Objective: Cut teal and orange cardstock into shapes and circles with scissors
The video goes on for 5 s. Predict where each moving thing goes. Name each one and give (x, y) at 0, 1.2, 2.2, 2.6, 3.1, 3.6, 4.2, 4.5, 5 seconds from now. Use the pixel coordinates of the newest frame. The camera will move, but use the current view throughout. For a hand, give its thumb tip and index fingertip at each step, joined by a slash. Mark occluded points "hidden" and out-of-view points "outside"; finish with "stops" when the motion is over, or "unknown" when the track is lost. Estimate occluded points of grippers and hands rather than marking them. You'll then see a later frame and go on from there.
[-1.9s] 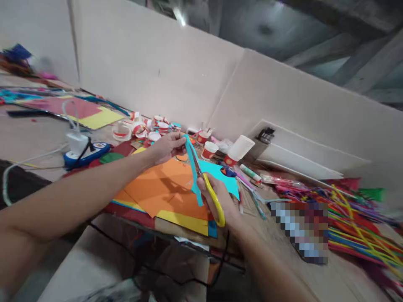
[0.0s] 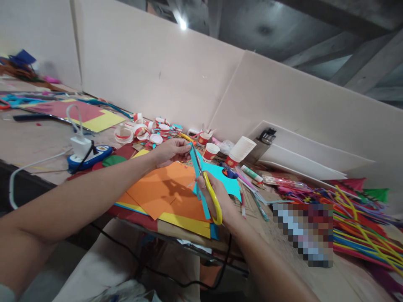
scissors with yellow and red handles: (205, 180) hidden hidden (224, 178) (221, 189) (219, 183) stops
teal cardstock strip: (198, 178) (195, 186) (192, 188) (178, 184) (186, 178) (153, 188) (167, 180) stops
left hand: (193, 146)/(188, 152) (192, 146)/(187, 152) (190, 150)/(187, 153) (187, 156)/(184, 154) (181, 153)/(180, 157) (184, 164)/(181, 165) (195, 177)/(192, 175) (198, 179)/(192, 174) (198, 173)/(194, 172)

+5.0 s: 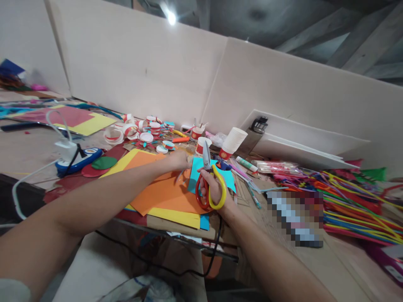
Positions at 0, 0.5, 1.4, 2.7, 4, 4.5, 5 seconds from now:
scissors with yellow and red handles: (209, 174) (218, 166) (219, 165) (206, 171) stops
teal cardstock strip: (184, 168) (195, 147) (196, 142) (180, 129) stops
left hand: (190, 167)/(186, 167) (201, 149)/(193, 144) (202, 149)/(195, 151) (186, 134)/(187, 136) stops
right hand: (202, 169)/(200, 182) (206, 165)/(212, 161) (206, 166)/(211, 158) (199, 172)/(205, 179) stops

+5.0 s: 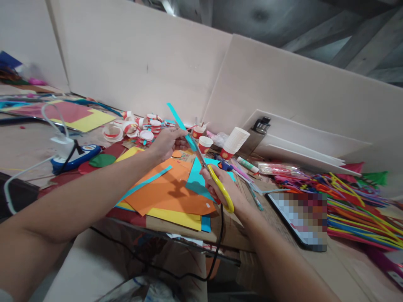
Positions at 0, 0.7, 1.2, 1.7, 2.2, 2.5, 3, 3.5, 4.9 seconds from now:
teal cardstock strip: (182, 127) (182, 126) (182, 126) (183, 127) (184, 127) (185, 129) (186, 129) (188, 130) (192, 135)
left hand: (188, 133)/(187, 135) (188, 132)/(187, 134) (189, 132)/(188, 135) (189, 132)/(187, 135) (190, 133)/(188, 137) (192, 134)/(190, 138) (192, 134)/(190, 138) (193, 136)/(190, 140) (195, 137)/(191, 142)

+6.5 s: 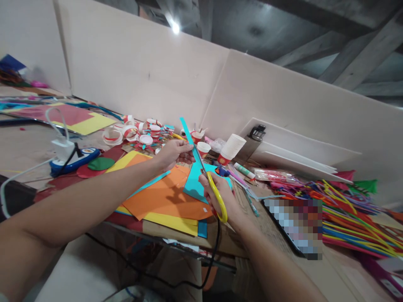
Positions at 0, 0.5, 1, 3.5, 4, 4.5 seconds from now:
teal cardstock strip: (191, 143) (191, 147) (192, 149) (194, 152) (194, 154) (193, 156)
left hand: (197, 146)/(192, 150) (191, 141)/(187, 145) (195, 146)/(190, 149) (195, 149)/(192, 151) (195, 149)/(191, 151) (193, 146)/(189, 149)

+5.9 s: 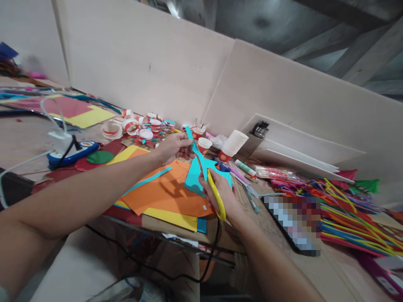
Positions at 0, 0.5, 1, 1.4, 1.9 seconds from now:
teal cardstock strip: (198, 154) (198, 157) (197, 157) (199, 161) (199, 162)
right hand: (198, 179)/(202, 181) (201, 183)/(203, 183) (202, 185)/(203, 185) (203, 185)/(203, 183) (204, 190)/(202, 184)

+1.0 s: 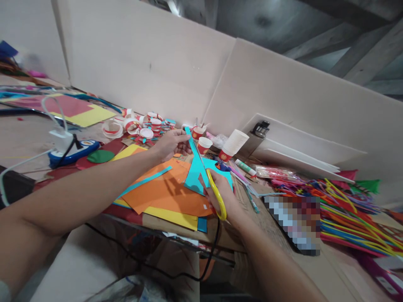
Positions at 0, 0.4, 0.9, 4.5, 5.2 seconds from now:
teal cardstock strip: (198, 157) (200, 161) (200, 162) (201, 171) (206, 156)
left hand: (193, 136)/(188, 139) (196, 140)/(189, 144) (196, 140)/(190, 143) (198, 143)/(192, 146) (191, 137)/(189, 138)
right hand: (202, 185)/(204, 184) (203, 184)/(204, 183) (205, 189)/(202, 184) (205, 170)/(205, 175) unknown

